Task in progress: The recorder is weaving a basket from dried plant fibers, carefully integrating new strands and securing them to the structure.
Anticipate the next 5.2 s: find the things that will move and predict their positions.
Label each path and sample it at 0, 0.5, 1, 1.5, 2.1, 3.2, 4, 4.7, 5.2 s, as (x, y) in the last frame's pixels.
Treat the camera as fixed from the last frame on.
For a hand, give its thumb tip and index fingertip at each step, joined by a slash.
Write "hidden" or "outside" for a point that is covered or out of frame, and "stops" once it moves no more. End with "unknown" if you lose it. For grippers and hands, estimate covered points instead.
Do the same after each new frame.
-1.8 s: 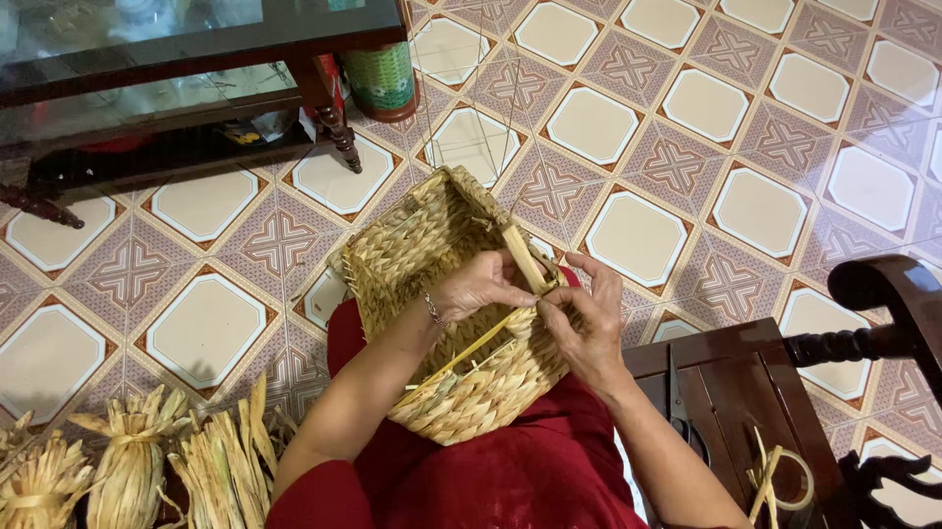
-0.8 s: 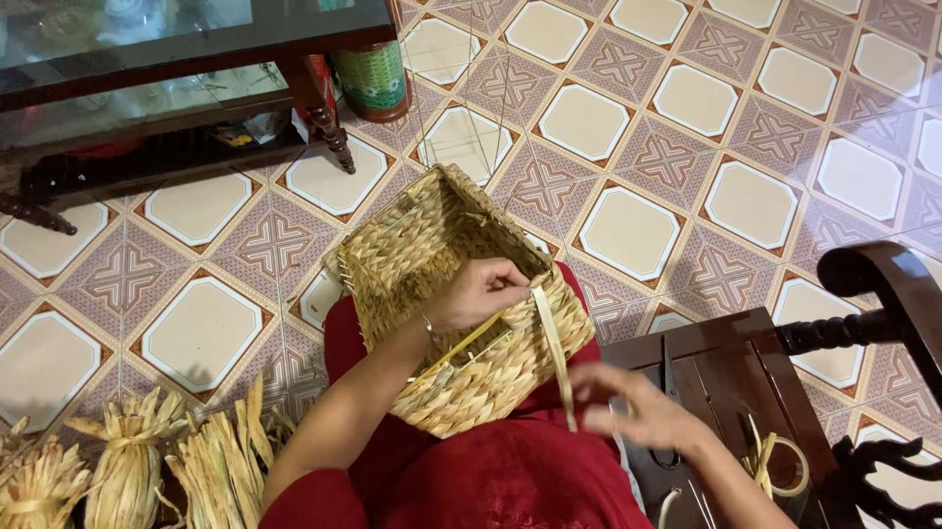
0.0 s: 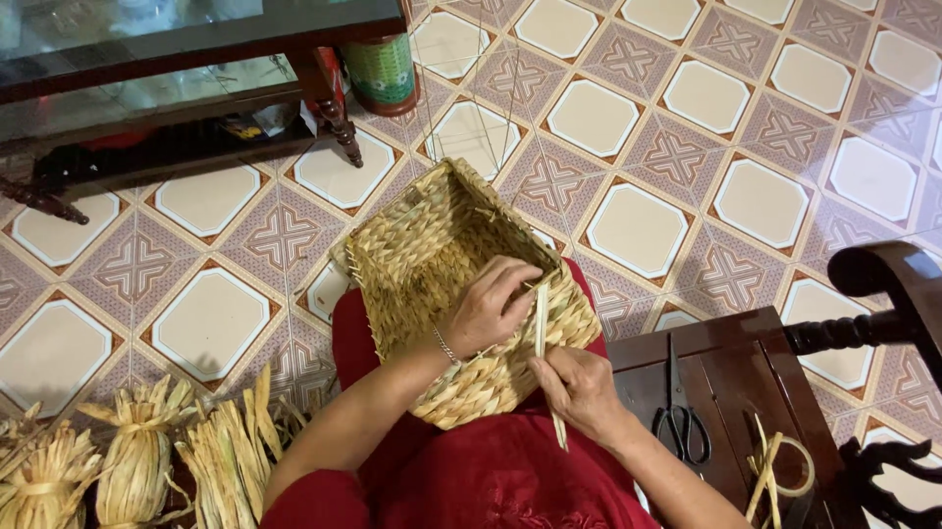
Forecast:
flat dried fiber strand: (546, 360) (465, 247) (479, 236) (501, 255) (529, 250) (533, 317) (546, 379) (521, 310) (467, 264)
left hand: (530, 291)/(532, 276) (483, 251)/(492, 246) (461, 236)/(456, 205) (492, 252)/(501, 260) (532, 293)/(534, 277) (521, 293)/(533, 287) (525, 302)/(518, 309) (511, 299)/(508, 297) (452, 249)/(379, 203)
right hand: (532, 360)/(551, 377) (558, 300)/(576, 273) (534, 318)/(532, 297) (532, 320)/(533, 301) (537, 319)/(536, 301) (551, 367)/(557, 376) (538, 361)/(533, 377) (527, 349)/(532, 356) (530, 329)/(521, 302)

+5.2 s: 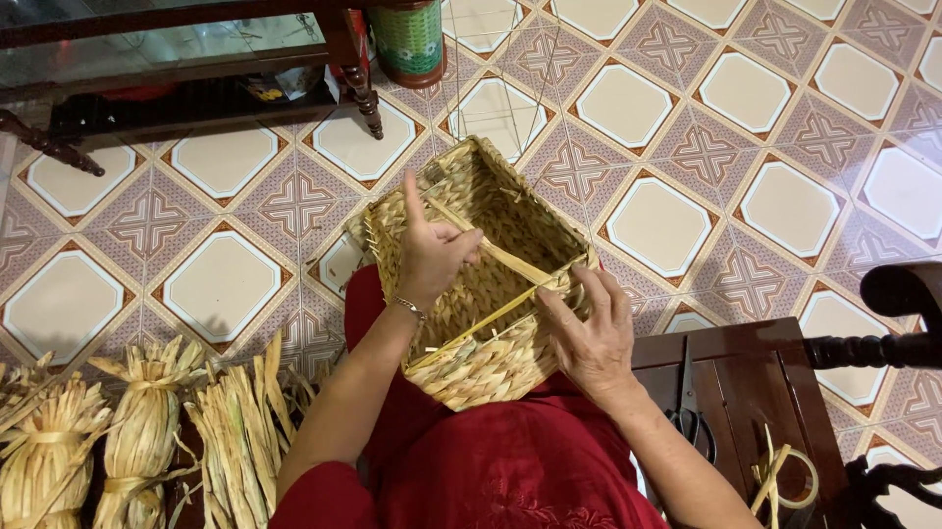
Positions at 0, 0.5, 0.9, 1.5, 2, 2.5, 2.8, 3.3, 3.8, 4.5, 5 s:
woven rectangular basket: (477, 273) (477, 271) (478, 271) (478, 273) (479, 273) (480, 275) (482, 275) (482, 271) (484, 260) stops
flat dried fiber strand: (489, 247) (503, 244) (512, 267) (521, 265) (521, 269) (527, 270) (556, 310) (567, 350) (563, 325) (562, 324) (491, 289)
left hand: (475, 230)/(403, 176) (490, 243)/(491, 239) (524, 277)/(531, 269) (535, 285)/(539, 274) (538, 286)/(542, 274) (533, 288)/(540, 265) (533, 298)/(545, 282) (526, 307)/(543, 280) (544, 271)/(555, 245) (563, 297)/(567, 268) (517, 303)/(514, 306)
right hand: (547, 319)/(542, 291) (538, 317)/(543, 295) (542, 318)/(546, 291) (542, 321)/(550, 299) (548, 322)/(555, 294) (552, 295)/(561, 303) (590, 360)/(595, 368) (587, 354)/(578, 336) (558, 304)/(574, 332) (555, 319)/(573, 341) (546, 297)/(537, 282)

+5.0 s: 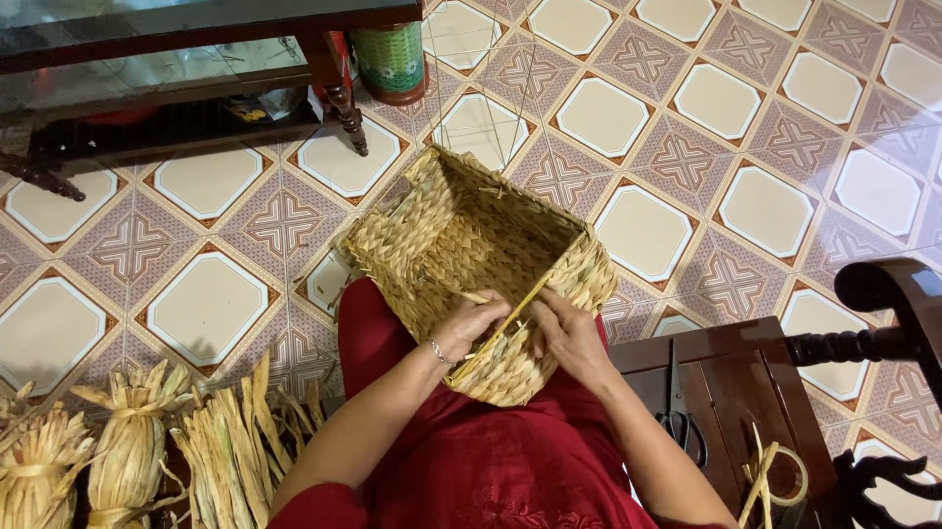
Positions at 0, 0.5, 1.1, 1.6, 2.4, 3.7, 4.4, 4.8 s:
flat dried fiber strand: (483, 300) (552, 295) (512, 287) (507, 287) (550, 277) (548, 282) (531, 294) hidden
left hand: (509, 313)/(506, 316) (526, 305)/(522, 278) (516, 285)/(522, 279) (516, 288)/(457, 229) (548, 284)/(549, 266) (551, 322)/(542, 282) (508, 311)/(508, 313) (513, 310)/(516, 293)
right hand: (537, 306)/(527, 292) (555, 313)/(558, 322) (554, 283)/(568, 257) (550, 285)/(585, 246) (563, 275)/(580, 243) (556, 281)/(581, 241) (569, 284)/(588, 237) (686, 439)/(696, 427)

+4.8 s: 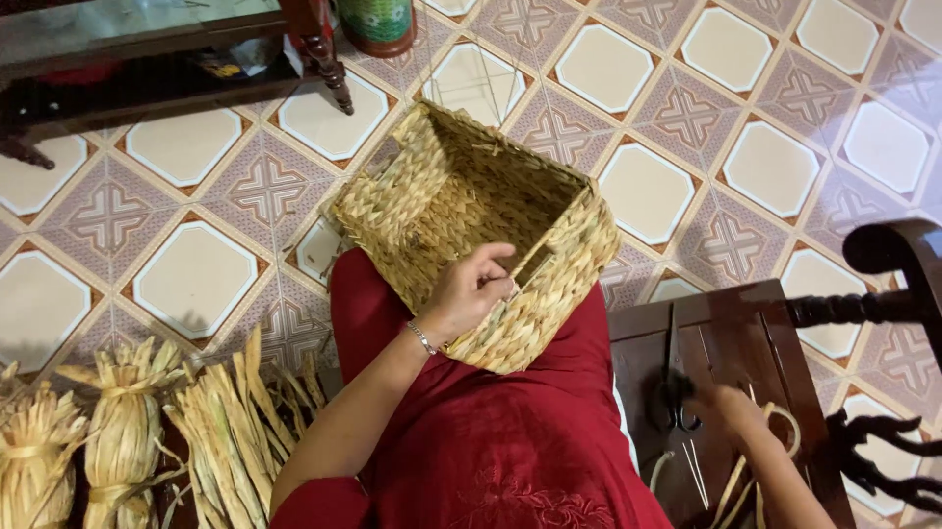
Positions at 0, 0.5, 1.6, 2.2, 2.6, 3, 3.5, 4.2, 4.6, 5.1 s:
woven rectangular basket: (474, 235) (487, 242) (514, 229) stops
thin tan fiber strand: (740, 467) (873, 447) (813, 387) (681, 377) stops
long pale fiber strand: hidden (768, 405) hidden (761, 419) (754, 399) (762, 323) (615, 276) (591, 284) (562, 276) (572, 281)
left hand: (513, 284)/(517, 265) (494, 290)/(487, 255) (492, 242)/(484, 243) (487, 260)/(487, 235) (487, 257)/(486, 239) (492, 252)/(490, 239) (513, 246)/(506, 220) (520, 263)/(516, 264) (515, 263)/(507, 242) (523, 274)/(526, 265)
right hand: (689, 408)/(699, 397) (770, 456)/(781, 460) (773, 377)/(761, 371) (729, 414)/(740, 415) (749, 423)/(756, 421) (761, 308)/(757, 301) (614, 287)/(603, 282) (602, 291)/(596, 287) (573, 283)/(566, 279) (582, 288)/(581, 290)

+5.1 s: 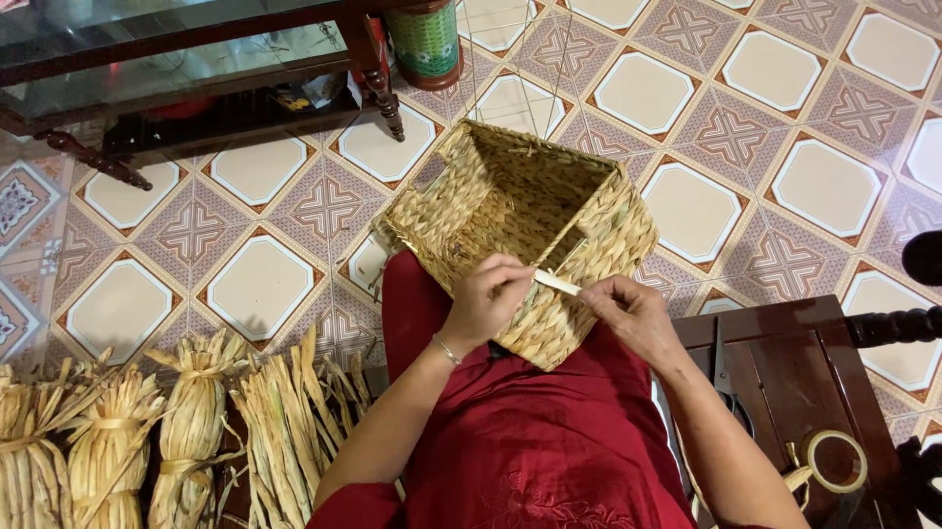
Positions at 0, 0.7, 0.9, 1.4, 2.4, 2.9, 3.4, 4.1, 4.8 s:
long pale fiber strand: (574, 289) (590, 405) (557, 370) (503, 327) (487, 263) (526, 258) (541, 257) (668, 304) (450, 313)
left hand: (528, 284)/(531, 275) (538, 298)/(526, 289) (531, 285)/(519, 290) (520, 270)/(522, 279) (532, 288)/(527, 281) (535, 266)/(528, 268) (536, 239)/(522, 215) (554, 230)/(545, 239) (500, 241)/(516, 227)
right hand: (589, 298)/(589, 301) (539, 312)/(530, 317) (536, 296)/(528, 315) (552, 281)/(544, 264) (548, 293)/(557, 282) (546, 297)/(551, 276) (543, 286)/(554, 280) (672, 323)/(704, 333) (652, 258)/(648, 252)

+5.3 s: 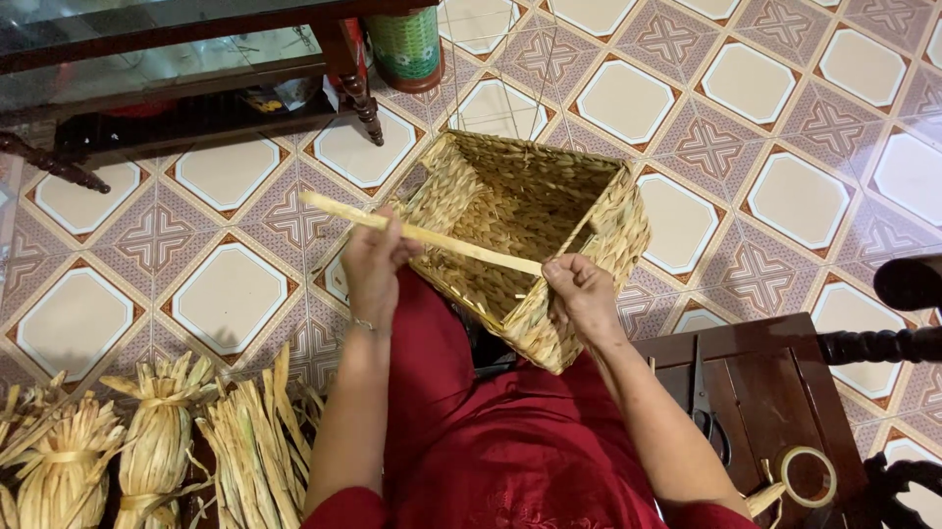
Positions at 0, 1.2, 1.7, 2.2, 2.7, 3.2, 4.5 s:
long pale fiber strand: (419, 235) (516, 257) (532, 261) (523, 240) (534, 286) (590, 357) (578, 365)
left hand: (397, 222)/(405, 216) (518, 268)/(522, 259) (526, 278)/(528, 267) (525, 275)/(529, 270) (523, 274)/(530, 267) (531, 280)/(532, 272) (533, 280)/(527, 284)
right hand: (547, 265)/(543, 275) (540, 288)/(545, 259) (544, 287)/(556, 280) (539, 293)/(545, 279) (561, 321)/(564, 313) (647, 435)/(630, 410) (561, 339)/(566, 352)

